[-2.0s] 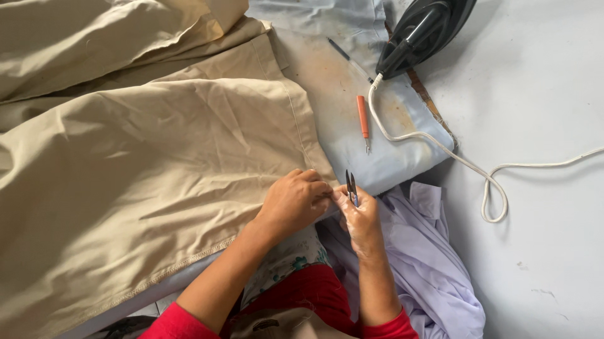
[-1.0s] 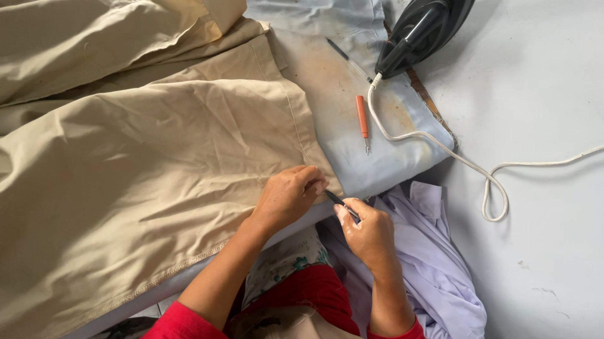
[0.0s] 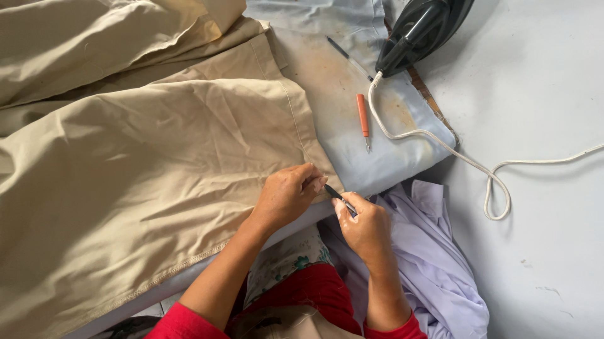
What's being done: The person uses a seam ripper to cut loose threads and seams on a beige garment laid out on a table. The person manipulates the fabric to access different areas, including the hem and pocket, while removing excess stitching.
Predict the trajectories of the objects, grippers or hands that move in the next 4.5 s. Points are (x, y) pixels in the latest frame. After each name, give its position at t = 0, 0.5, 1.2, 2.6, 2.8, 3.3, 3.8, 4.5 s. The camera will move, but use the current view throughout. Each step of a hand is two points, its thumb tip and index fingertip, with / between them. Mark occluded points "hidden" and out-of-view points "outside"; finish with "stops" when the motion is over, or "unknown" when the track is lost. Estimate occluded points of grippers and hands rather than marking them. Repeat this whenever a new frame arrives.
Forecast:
black thread snips: (340, 199) (372, 194) (337, 164) outside outside outside outside outside
beige shirt with dark panel: (142, 151) (136, 157) (136, 157) (101, 128) (96, 133) (93, 128) (95, 122) (95, 121)
left hand: (319, 182)/(318, 182) (308, 231)/(304, 232) (157, 325)/(158, 318) outside outside outside outside outside
right hand: (335, 204)/(341, 201) (357, 198)/(360, 194) (328, 170)/(338, 162) outside outside outside outside outside

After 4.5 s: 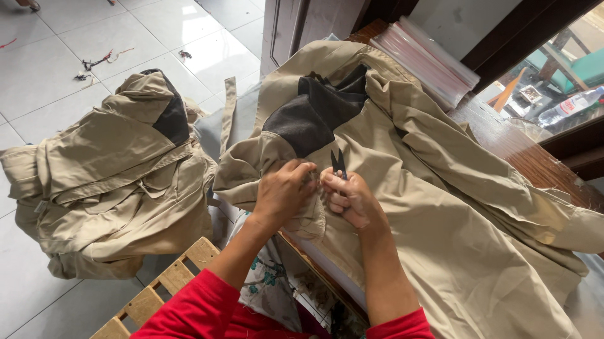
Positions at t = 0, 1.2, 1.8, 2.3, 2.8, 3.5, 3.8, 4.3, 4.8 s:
black thread snips: (339, 168) (311, 179) (311, 176) (320, 170) (335, 171) (321, 180) (314, 180) (324, 166) (334, 156)
left hand: (313, 184)/(314, 165) (282, 149)/(287, 151) (284, 154)/(290, 156) (283, 148)/(290, 150) (316, 180)/(320, 171) (296, 167)/(299, 169) (296, 167)/(298, 170) (289, 162)/(294, 163) (297, 167)/(300, 163)
right hand: (325, 175)/(322, 180) (308, 185)/(316, 181) (310, 177)/(315, 178) (306, 172)/(307, 159) (320, 175)/(319, 181) (316, 187)/(320, 181) (313, 184)/(315, 181) (306, 168)/(310, 171) (314, 162)/(315, 168)

